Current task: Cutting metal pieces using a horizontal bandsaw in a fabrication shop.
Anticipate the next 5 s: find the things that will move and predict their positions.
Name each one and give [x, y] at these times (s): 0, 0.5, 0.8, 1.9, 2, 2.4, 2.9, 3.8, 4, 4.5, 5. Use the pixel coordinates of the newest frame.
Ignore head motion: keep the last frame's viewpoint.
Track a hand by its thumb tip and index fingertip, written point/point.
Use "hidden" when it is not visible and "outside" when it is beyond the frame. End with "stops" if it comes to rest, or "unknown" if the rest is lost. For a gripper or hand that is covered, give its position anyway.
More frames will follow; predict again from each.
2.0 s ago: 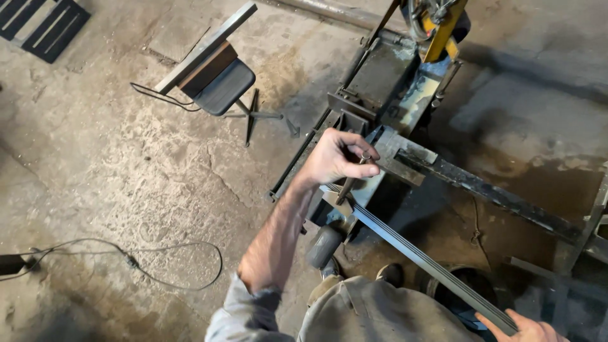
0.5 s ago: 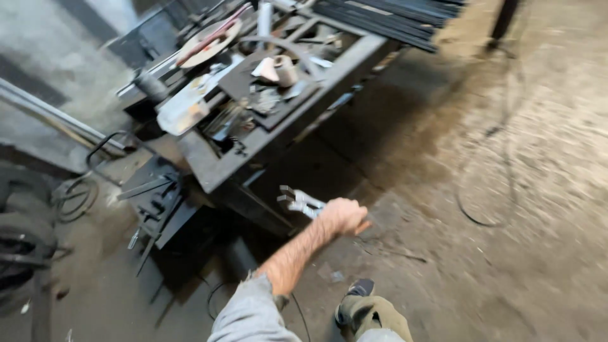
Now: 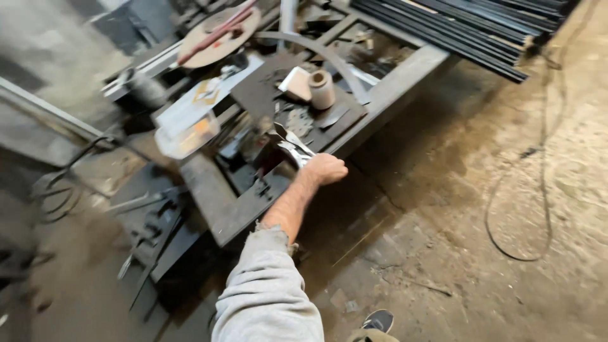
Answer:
locking pliers: [298, 150] [322, 133] hidden hidden hidden hidden hidden hidden hidden hidden hidden
left hand: [341, 174]/[336, 175] [361, 161]/[367, 156] [435, 231]/[448, 231] outside outside outside outside outside outside outside outside

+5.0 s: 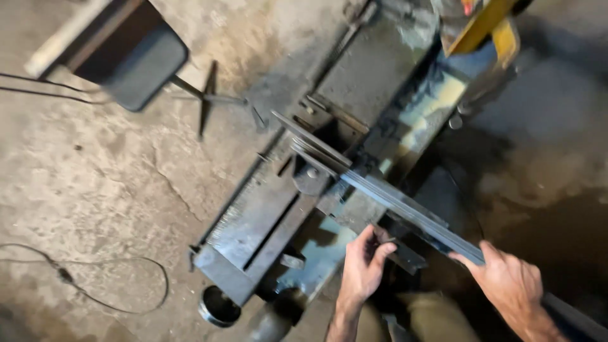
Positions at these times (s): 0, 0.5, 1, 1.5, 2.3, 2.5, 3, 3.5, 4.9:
bundle of long steel strips: [442, 236] [430, 241] [456, 279] [419, 282] [461, 304] [462, 304] [449, 289] [454, 295] [452, 270]
short dark flat metal piece: [382, 243] [393, 251] hidden hidden outside outside outside outside hidden
left hand: [394, 243]/[385, 242] [396, 250]/[392, 245] [355, 269]/[354, 266] [395, 311]/[388, 302] outside outside outside outside [394, 341]/[396, 329]
right hand: [454, 255]/[482, 246] [422, 252]/[447, 238] [443, 290]/[469, 277] [408, 296]/[433, 277] outside outside outside outside [422, 282]/[418, 278]

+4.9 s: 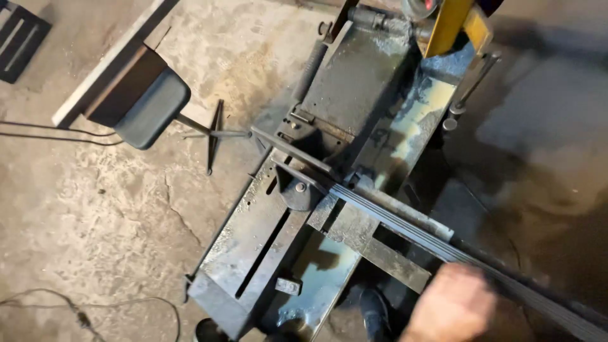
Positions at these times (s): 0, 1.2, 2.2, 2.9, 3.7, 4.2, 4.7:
bundle of long steel strips: [480, 269] [461, 285] [467, 305] [466, 310] [471, 306] [469, 300] [466, 298]
left hand: outside/[431, 338] [353, 331]/[353, 321] [340, 228]/[339, 226] [336, 235]/[339, 229] [338, 239]/[340, 228] [329, 233]/[330, 221] [329, 230]/[330, 218]
right hand: [451, 287]/[446, 285] outside outside outside outside outside outside

